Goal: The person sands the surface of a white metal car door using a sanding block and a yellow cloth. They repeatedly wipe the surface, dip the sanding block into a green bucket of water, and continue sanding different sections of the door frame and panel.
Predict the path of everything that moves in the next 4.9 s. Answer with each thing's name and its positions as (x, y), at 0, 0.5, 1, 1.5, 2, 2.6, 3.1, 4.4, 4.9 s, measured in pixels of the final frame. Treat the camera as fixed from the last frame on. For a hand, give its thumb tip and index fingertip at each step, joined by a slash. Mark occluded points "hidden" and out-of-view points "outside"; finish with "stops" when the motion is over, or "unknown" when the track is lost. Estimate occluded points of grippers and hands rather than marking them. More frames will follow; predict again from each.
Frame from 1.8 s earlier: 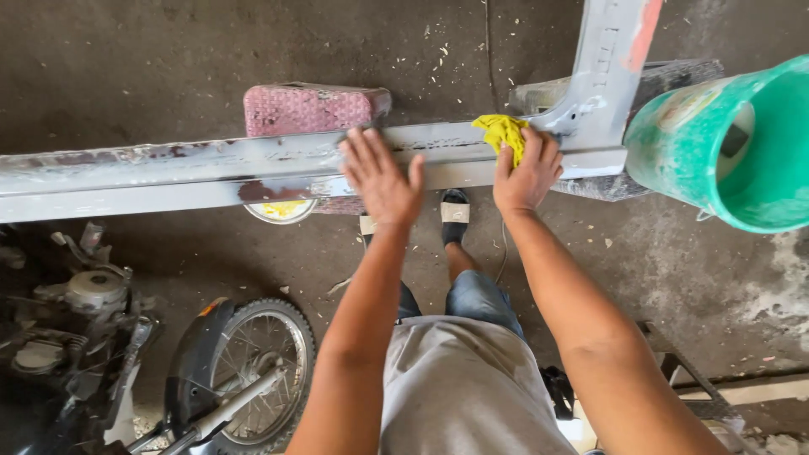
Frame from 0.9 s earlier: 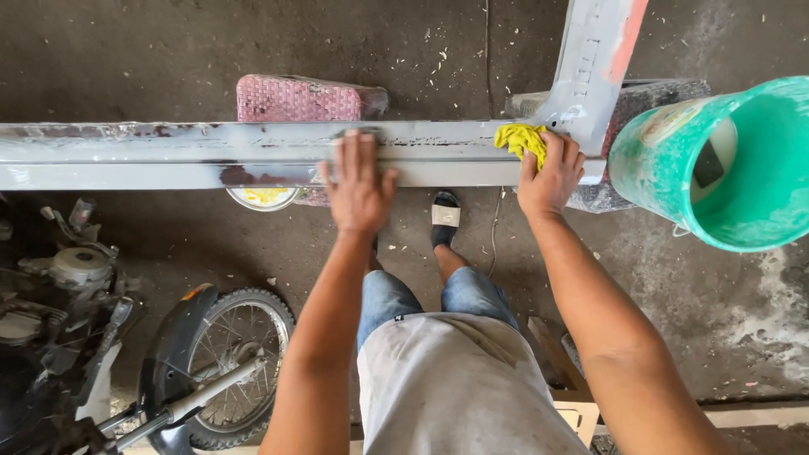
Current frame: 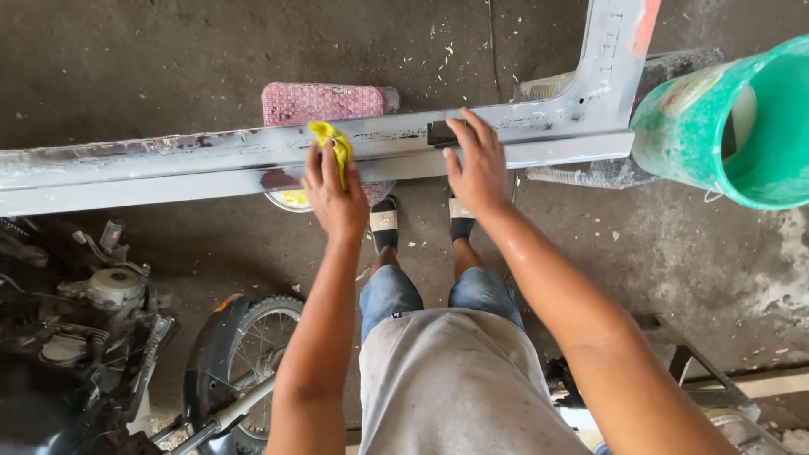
yellow cloth: (332, 145) (407, 152) (550, 125) (406, 139) (406, 139) (415, 140) (424, 139) (429, 136) (613, 90)
small dark sanding block: (444, 133) (505, 118) (605, 134) (454, 162) (502, 146) (490, 161) (534, 143) (608, 131) (638, 131)
left hand: (348, 165)/(326, 141) (439, 179)/(420, 149) (506, 168)/(542, 136) (414, 158)/(396, 134) (418, 156)/(397, 136) (430, 157)/(407, 136) (438, 157)/(420, 135) (442, 154)/(426, 136) (601, 134)/(626, 106)
right hand: (446, 148)/(455, 120) (498, 130)/(513, 116) (610, 144)/(618, 129) (459, 176)/(462, 165) (492, 156)/(496, 163) (492, 174)/(502, 166) (551, 146)/(542, 136) (619, 134)/(612, 127) (653, 141)/(654, 132)

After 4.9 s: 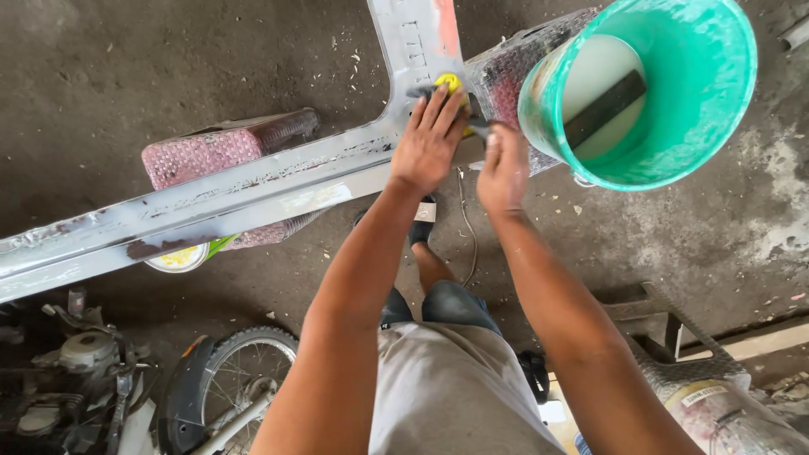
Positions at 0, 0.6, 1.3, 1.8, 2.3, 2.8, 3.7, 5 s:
yellow cloth: (447, 91) (431, 127) (410, 177) (429, 160) (582, 124) (603, 106) (635, 81) (635, 81)
small dark sanding block: (482, 130) (469, 121) (426, 138) (454, 111) (660, 75) (724, 84) (662, 107) (624, 98)
left hand: (446, 140)/(465, 106) (437, 161)/(441, 131) (412, 150)/(413, 146) (441, 137)/(442, 136) (618, 134)/(630, 89) (610, 108)/(595, 78) (660, 115)/(662, 65) (624, 107)/(617, 98)
right hand: (497, 138)/(500, 128) (486, 127)/(489, 122) (442, 130)/(445, 124) (465, 143)/(475, 118) (672, 97)/(674, 88) (734, 94)/(745, 83) (674, 120)/(682, 97) (643, 92)/(644, 76)

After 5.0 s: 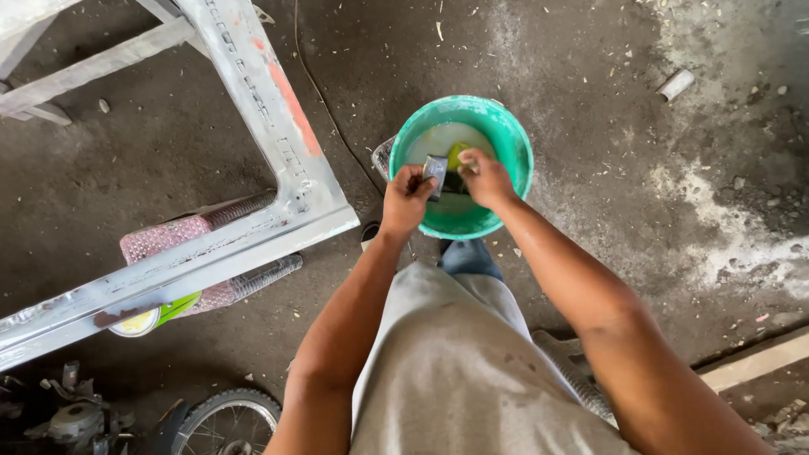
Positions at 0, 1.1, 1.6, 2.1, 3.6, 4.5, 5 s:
yellow cloth: (459, 157) (465, 171) (479, 147) (429, 163) (329, 215) (296, 203) (293, 204)
small dark sanding block: (435, 174) (444, 152) (461, 163) (396, 190) (192, 281) (286, 247) (267, 251)
left hand: (436, 181)/(431, 175) (449, 174)/(450, 151) (466, 165)/(457, 165) (402, 192)/(394, 194) (195, 284)/(181, 279) (309, 270)/(288, 245) (303, 272)/(276, 248)
right hand: (461, 167)/(460, 155) (477, 158)/(490, 145) (479, 137)/(475, 140) (421, 150)/(428, 138) (326, 240)/(320, 214) (295, 214)/(287, 192) (293, 213)/(286, 191)

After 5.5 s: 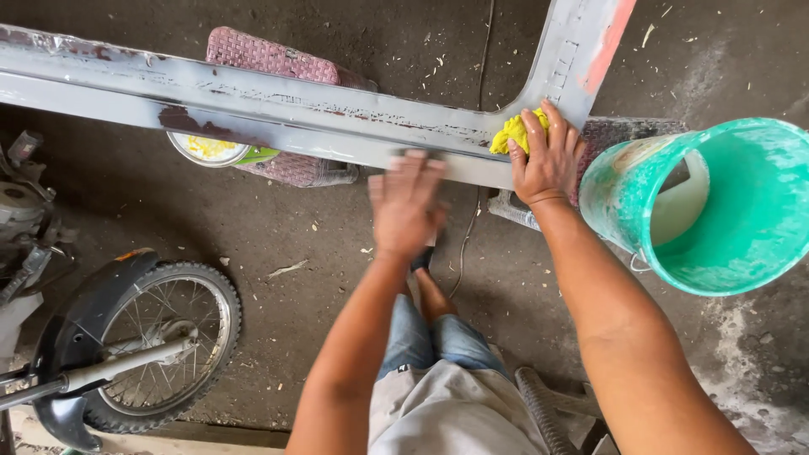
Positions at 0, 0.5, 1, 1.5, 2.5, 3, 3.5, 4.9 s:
yellow cloth: (518, 130) (519, 132) (517, 131) (517, 131) (518, 132) (492, 124) (489, 124) (572, 202)
small dark sanding block: (418, 157) (375, 154) (356, 155) (397, 160) (431, 164) (370, 151) (277, 138) (481, 161)
left hand: (439, 203)/(433, 159) (418, 193)/(391, 156) (417, 193)/(383, 152) (439, 200)/(411, 158) (450, 218)/(448, 173) (390, 208)/(384, 161) (325, 171)/(290, 136) (501, 211)/(505, 160)
right hand: (510, 143)/(525, 113) (511, 144)/(526, 114) (511, 144)/(525, 113) (511, 142)/(525, 113) (513, 142)/(526, 112) (486, 125)/(502, 106) (479, 129)/(498, 106) (595, 198)/(589, 189)

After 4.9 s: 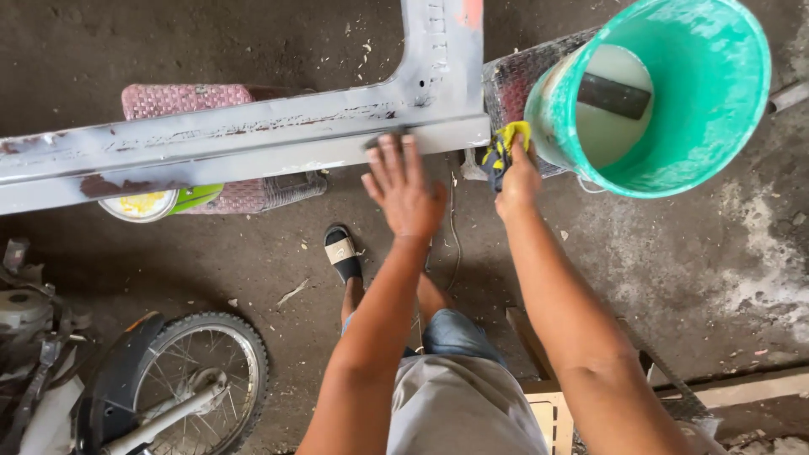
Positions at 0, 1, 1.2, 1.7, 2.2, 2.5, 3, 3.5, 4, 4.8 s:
yellow cloth: (504, 148) (504, 188) (501, 184) (432, 127) (359, 135) (322, 133) (298, 131) (290, 132) (259, 141) (114, 165)
small dark sanding block: (388, 139) (364, 145) (463, 132) (400, 155) (326, 166) (182, 179) (197, 175) (230, 170) (165, 164) outside
left hand: (427, 181)/(409, 130) (398, 191)/(380, 141) (448, 187)/(479, 139) (388, 202)/(411, 158) (325, 219)/(327, 168) (244, 217)/(185, 171) (248, 224)/(209, 169) (276, 223)/(243, 169) (221, 220)/(175, 162) outside
right hand: (523, 137)/(518, 129) (516, 174)/(506, 173) (514, 171)/(507, 166) (434, 130)/(451, 102) (356, 152)/(354, 121) (318, 145)/(324, 115) (300, 147)/(296, 112) (291, 149)/(284, 114) (261, 156)/(251, 125) (121, 182)/(104, 150)

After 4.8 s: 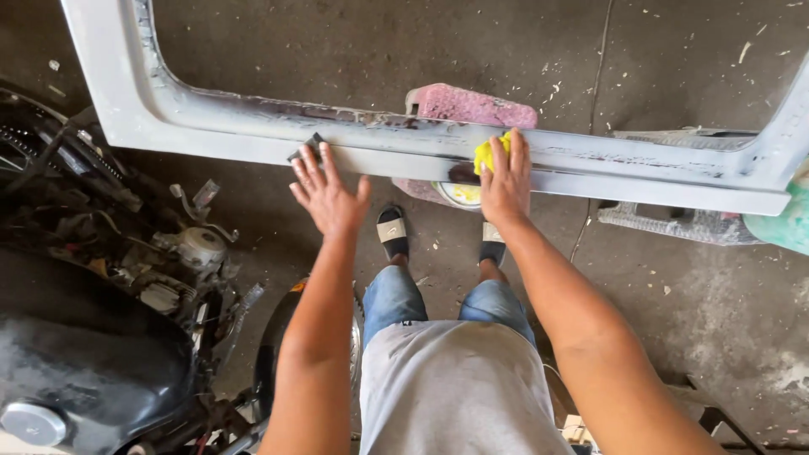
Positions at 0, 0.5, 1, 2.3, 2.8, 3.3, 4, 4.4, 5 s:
yellow cloth: (492, 153) (491, 154) (493, 153) (295, 137) (279, 138) (283, 138) (283, 133) (245, 125) (203, 119)
small dark sanding block: (308, 149) (304, 158) (300, 161) (209, 143) (146, 129) (118, 125) (181, 141) (134, 124) (105, 111)
left hand: (364, 179)/(320, 142) (364, 181)/(325, 153) (355, 178)/(310, 155) (253, 165)/(226, 139) (194, 142)/(156, 126) (178, 135)/(139, 116) (219, 155)/(188, 130) (184, 139)/(146, 115) (143, 147)/(124, 110)
right hand: (485, 168)/(494, 139) (483, 168)/(494, 138) (484, 166)/(495, 139) (305, 158)/(283, 129) (288, 157)/(264, 131) (289, 156)/(267, 131) (292, 153)/(268, 126) (260, 146)/(230, 121) (218, 138)/(186, 115)

